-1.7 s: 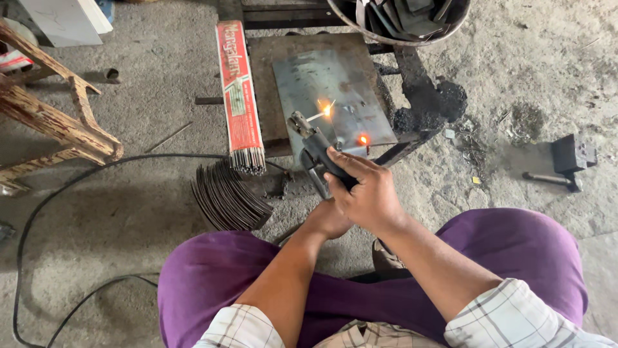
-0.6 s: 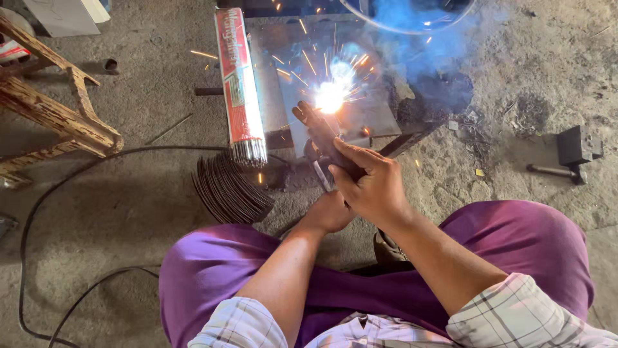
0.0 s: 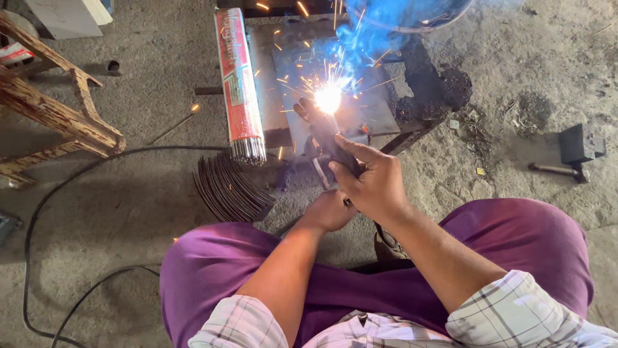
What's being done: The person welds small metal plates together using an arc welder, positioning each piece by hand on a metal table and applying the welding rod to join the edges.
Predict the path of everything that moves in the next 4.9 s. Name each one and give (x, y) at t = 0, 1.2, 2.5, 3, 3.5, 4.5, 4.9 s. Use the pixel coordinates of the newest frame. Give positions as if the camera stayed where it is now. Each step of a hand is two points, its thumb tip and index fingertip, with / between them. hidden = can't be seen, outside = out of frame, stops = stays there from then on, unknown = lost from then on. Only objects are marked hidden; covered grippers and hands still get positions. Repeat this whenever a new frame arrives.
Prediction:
black welding electrode holder: (328, 140) (335, 159) (334, 157) (336, 153) (385, 127) (418, 139) (418, 138)
left hand: (360, 206)/(353, 199) (361, 201)/(354, 188) (361, 204)/(352, 190) (358, 206)/(348, 191) (352, 183)/(348, 183) (339, 179)/(333, 189) (341, 180)/(335, 189)
right hand: (335, 166)/(339, 138) (346, 183)/(347, 156) (345, 184)/(348, 156) (345, 181)/(347, 152) (382, 161)/(393, 128) (399, 161)/(416, 129) (400, 155)/(407, 129)

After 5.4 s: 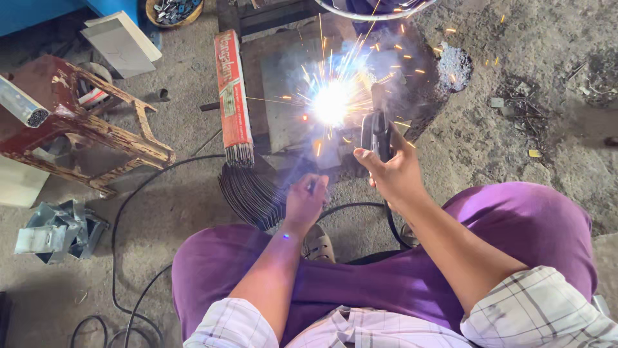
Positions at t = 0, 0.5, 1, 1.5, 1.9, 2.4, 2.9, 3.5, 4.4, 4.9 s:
black welding electrode holder: (380, 130) (378, 130) (376, 131) (373, 132) (377, 130) (408, 108) (380, 125) (429, 136) (364, 128) (362, 128)
curved steel plate with welded bracket: (314, 95) (314, 95) (314, 95) (314, 95) (314, 95) (312, 96) (343, 130) (342, 134) (336, 122) (338, 119)
left hand: (326, 179)/(325, 185) (326, 178)/(325, 183) (325, 179)/(323, 187) (326, 176)/(326, 182) (317, 166)/(332, 171) (305, 165)/(332, 166) (267, 152)/(279, 167) (268, 155)/(273, 166) (267, 162)/(267, 156) (268, 162)/(267, 154)
right hand: (358, 154)/(376, 119) (356, 155)/(372, 120) (354, 156)/(367, 122) (351, 157)/(363, 125) (355, 154)/(369, 120) (386, 128)/(402, 104) (364, 152)/(379, 119) (435, 133)/(425, 134) (349, 151)/(374, 113) (350, 151)/(364, 119)

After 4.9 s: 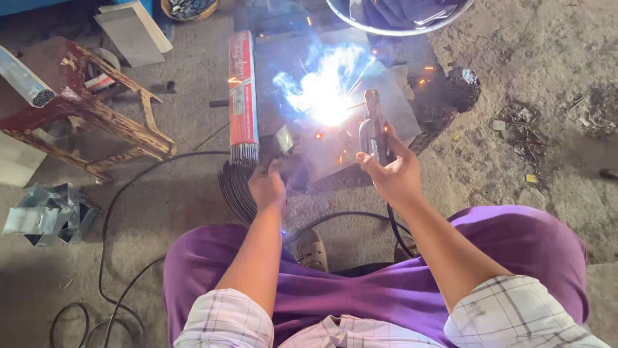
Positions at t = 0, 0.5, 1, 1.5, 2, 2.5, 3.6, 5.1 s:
black welding electrode holder: (375, 135) (378, 137) (377, 135) (377, 135) (376, 137) (385, 138) outside outside
curved steel plate with welded bracket: (352, 126) (352, 126) (352, 126) (352, 126) (352, 126) (352, 126) (429, 124) outside
left hand: (276, 161)/(276, 153) (275, 161)/(279, 158) (274, 161)/(273, 157) (276, 162)/(276, 159) (275, 160)/(275, 154) (267, 152)/(277, 161) (355, 67)/(363, 83) (393, 114)/(381, 129)
right hand: (361, 156)/(378, 127) (361, 156)/(378, 122) (363, 154)/(377, 121) (363, 155)/(372, 126) (361, 158)/(373, 133) (368, 152)/(390, 127) (613, 242)/(599, 245) (435, 305)/(423, 304)

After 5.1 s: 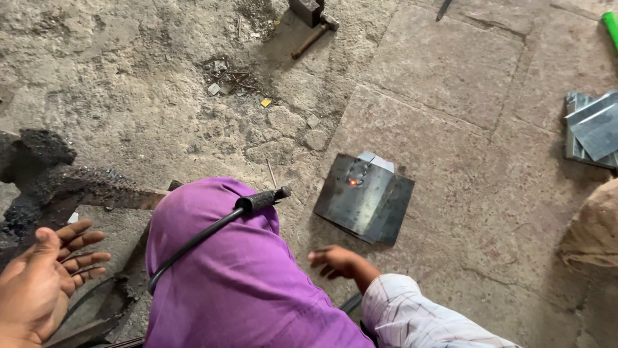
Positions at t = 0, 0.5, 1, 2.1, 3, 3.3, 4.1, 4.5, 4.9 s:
curved blue-grey steel plate: hidden hidden hidden outside outside outside (17, 255) (34, 249) (25, 258)
left hand: (47, 224)/(86, 225) (23, 305)/(32, 289) outside outside outside outside (35, 317)/(29, 291) (69, 295)/(52, 281) outside
right hand: (313, 244)/(312, 248) (377, 106)/(373, 105) (195, 218)/(200, 220) (175, 297)/(181, 296) (139, 323)/(146, 322) outside (6, 271)/outside (91, 175)/(81, 177) (112, 205)/(103, 206)

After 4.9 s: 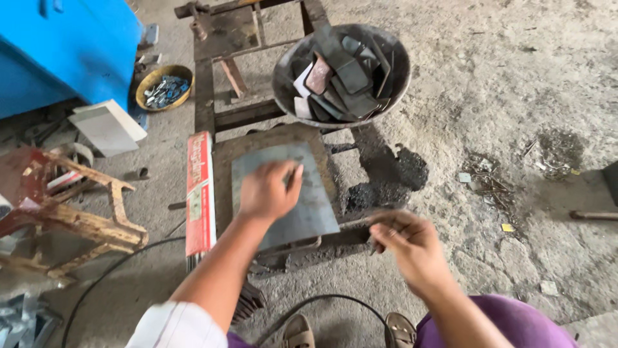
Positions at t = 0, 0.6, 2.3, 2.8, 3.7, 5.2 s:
black welding electrode holder: hidden hidden outside outside (345, 215) (334, 267)
left hand: (301, 171)/(295, 169) (311, 84)/(298, 77) (274, 245)/(276, 238) (276, 244)/(277, 234) (272, 252)/(275, 243) (275, 248)/(275, 237)
right hand: (377, 229)/(371, 224) (355, 234)/(351, 230) unknown

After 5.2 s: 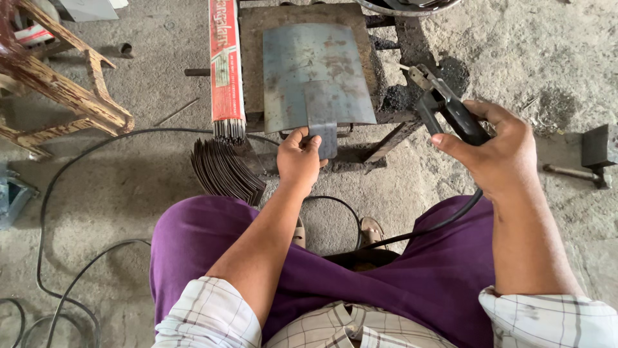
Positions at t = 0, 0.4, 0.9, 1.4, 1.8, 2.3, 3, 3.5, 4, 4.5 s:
black welding electrode holder: (451, 108) (445, 107) (448, 105) (443, 108) (436, 109) (425, 114) (416, 120) stops
right hand: (435, 141)/(464, 110) (436, 138)/(467, 103) (437, 136)/(462, 105) (435, 137)/(457, 109) (430, 138)/(450, 110) (415, 144)/(438, 116) (399, 153)/(427, 121) stops

